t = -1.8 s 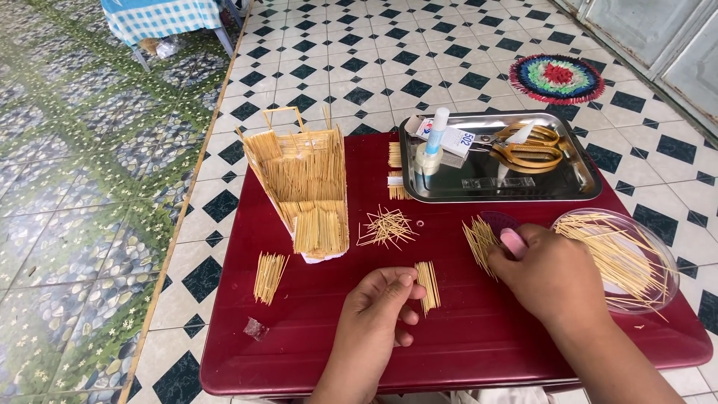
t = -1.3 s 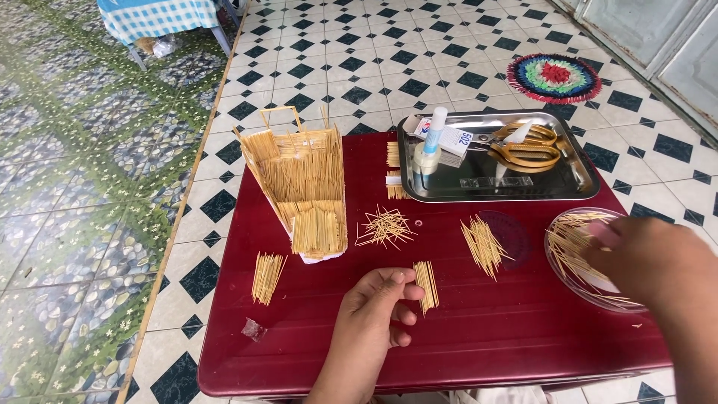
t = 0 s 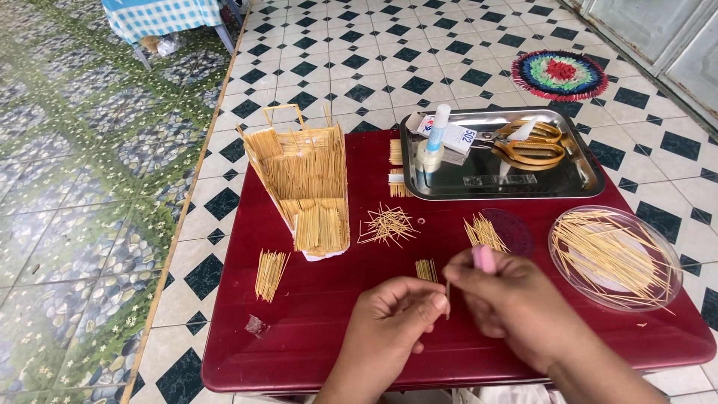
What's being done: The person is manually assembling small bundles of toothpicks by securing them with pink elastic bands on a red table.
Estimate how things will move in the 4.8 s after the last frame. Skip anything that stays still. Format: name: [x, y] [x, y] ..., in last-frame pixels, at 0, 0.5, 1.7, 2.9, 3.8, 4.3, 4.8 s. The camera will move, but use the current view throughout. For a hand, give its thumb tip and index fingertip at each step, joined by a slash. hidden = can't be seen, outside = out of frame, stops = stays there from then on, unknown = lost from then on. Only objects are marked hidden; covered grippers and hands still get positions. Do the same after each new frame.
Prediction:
small pink tool: [484, 259] [465, 276] [464, 295] [462, 261] [471, 257] [467, 294] [465, 294]
wooden toothpick: [448, 299] [434, 294] stops
left hand: [444, 300]/[449, 295] [438, 297]/[444, 296] [432, 290]/[442, 293] [430, 296]/[433, 305] [424, 296]/[440, 306] [429, 293]/[439, 298] [433, 294]/[436, 299]
right hand: [452, 272]/[451, 279] [457, 271]/[462, 295] [423, 335]/[419, 265] [457, 268]/[465, 287] [461, 258]/[464, 267] [427, 327]/[422, 265] [432, 322]/[426, 266]

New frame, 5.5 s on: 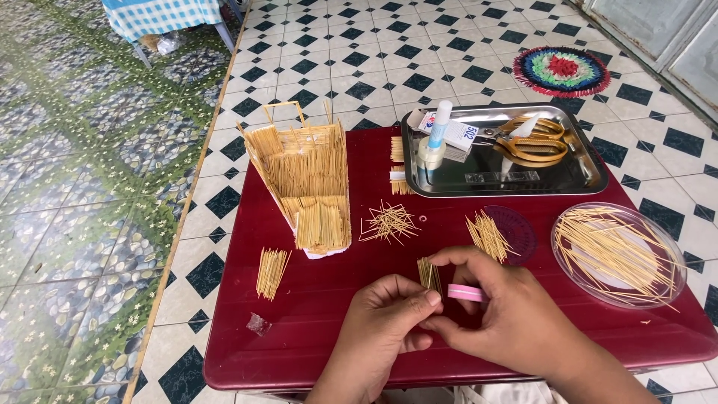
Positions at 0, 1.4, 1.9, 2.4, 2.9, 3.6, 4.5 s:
small pink tool: [466, 292] [612, 240] [616, 231] [462, 288] [441, 288] [439, 281] [452, 266]
wooden toothpick: hidden hidden hidden [423, 278] [435, 300] [434, 304] [432, 299]
left hand: [439, 294]/[430, 301] [413, 273]/[426, 275] [411, 273]/[426, 274] [431, 289]/[435, 290] [443, 304]/[442, 305] [440, 302]/[444, 308] [435, 299]/[446, 303]
right hand: [431, 325]/[429, 267] [593, 249]/[630, 274] [608, 233]/[636, 261] [434, 302]/[447, 316] [449, 291]/[442, 301] [441, 286]/[449, 303] [457, 264]/[461, 286]

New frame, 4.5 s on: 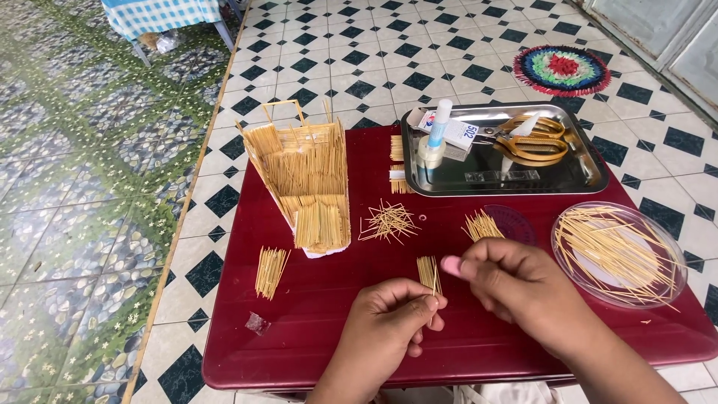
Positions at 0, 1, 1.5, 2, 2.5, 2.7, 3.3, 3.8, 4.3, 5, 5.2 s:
small pink tool: [453, 266] [461, 248] [436, 287] [439, 280] [453, 259] [442, 262] [470, 291] [468, 294] [466, 294] [473, 293] [481, 297]
left hand: [437, 299]/[447, 303] [437, 298]/[442, 298] [437, 289]/[438, 299] [437, 298]/[445, 304] [429, 296]/[444, 305] [430, 298]/[446, 311] [432, 289]/[444, 295] [434, 291]/[444, 299] [437, 294]/[443, 305] [431, 291]/[434, 300] [425, 289]/[432, 295]
right hand: [459, 264]/[463, 286] [468, 249]/[456, 259] [447, 284]/[448, 306] [446, 282]/[450, 297] [458, 261]/[468, 285] [445, 264]/[456, 286] [432, 339]/[431, 254] [433, 337]/[426, 259] [435, 333]/[428, 265] [439, 323]/[440, 272] [441, 308]/[448, 281]

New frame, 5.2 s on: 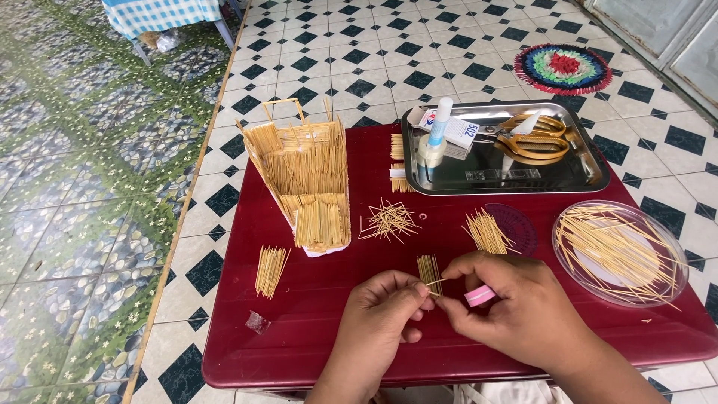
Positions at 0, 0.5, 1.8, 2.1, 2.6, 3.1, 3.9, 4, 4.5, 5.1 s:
small pink tool: [480, 295] [442, 243] [620, 227] [623, 220] [620, 221] [468, 284] [483, 253] [463, 269] [441, 288] [453, 269]
wooden toothpick: [429, 286] [416, 234] hidden hidden hidden hidden hidden hidden hidden hidden
wooden toothpick: hidden hidden hidden hidden hidden [426, 282] [420, 284] [425, 291] [435, 298] [431, 294]
left hand: [424, 287]/[431, 293] [388, 270]/[398, 264] [388, 269]/[402, 265] [389, 271]/[402, 265] [391, 269]/[404, 266] [427, 280]/[431, 284] [422, 275]/[427, 286] [428, 282]/[433, 280] [445, 303]/[444, 303] [438, 297]/[442, 293]
right hand: [440, 306]/[447, 280] [425, 242]/[434, 243] [604, 228]/[623, 246] [603, 222]/[621, 239] [598, 231]/[617, 239] [450, 300]/[465, 310] [483, 268]/[477, 271] [455, 267]/[459, 292] [446, 293]/[450, 310] [454, 273]/[468, 297]

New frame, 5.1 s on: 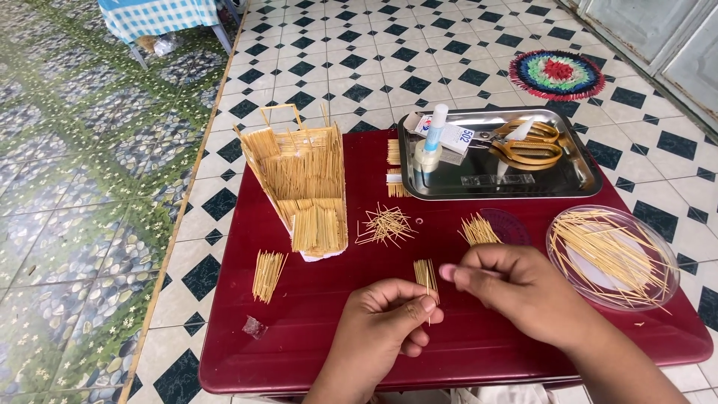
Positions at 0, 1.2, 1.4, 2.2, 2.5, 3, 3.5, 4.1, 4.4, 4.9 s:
small pink tool: [450, 273] [446, 297] [449, 304] [467, 263] [458, 291] [458, 291] [456, 293] [457, 293] [460, 294] [508, 245]
wooden toothpick: [429, 297] [408, 282] [403, 282] [423, 305] [426, 300] [429, 298] [427, 298] [428, 298] [414, 282] hidden
left hand: [435, 300]/[439, 296] [420, 285]/[429, 291] [414, 287]/[422, 293] [420, 304]/[434, 325] [425, 307]/[438, 325] [432, 295]/[433, 308] [426, 295]/[440, 300] [436, 295]/[432, 309] [420, 280]/[418, 292] [403, 270]/[417, 271]
right hand: [451, 276]/[465, 300] [446, 298]/[462, 317] [447, 303]/[471, 319] [461, 280]/[452, 272] [425, 345]/[414, 265] [432, 336]/[417, 270] [432, 338]/[416, 272] [431, 335]/[418, 271] [431, 305]/[440, 302] [486, 251]/[514, 269]

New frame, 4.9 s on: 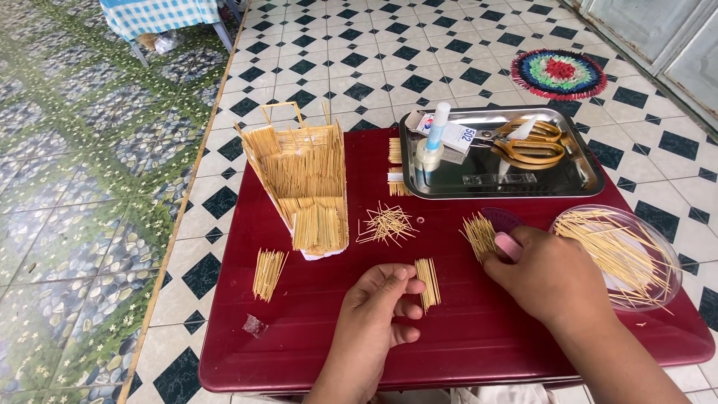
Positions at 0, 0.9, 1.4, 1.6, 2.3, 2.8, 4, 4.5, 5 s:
small pink tool: [508, 245] [616, 242] [628, 233] [627, 233] [562, 226] [457, 268] [439, 273] [465, 243] [439, 284]
wooden toothpick: hidden hidden hidden hidden [526, 221] [412, 278] [432, 298] [432, 288] [431, 296]
left hand: [403, 270]/[417, 271] [401, 272]/[417, 273] [403, 272]/[418, 274] [402, 273]/[418, 275] [412, 278]/[425, 277] [420, 282]/[426, 286] [433, 301]/[442, 306] [431, 298]/[443, 304] [432, 291]/[435, 300]
right hand: [486, 250]/[514, 268] [600, 247]/[629, 270] [617, 238]/[635, 259] [615, 239]/[633, 258] [538, 241]/[541, 257] [448, 278]/[442, 284] [443, 276]/[449, 301] [470, 246]/[454, 261] [445, 286]/[450, 311]

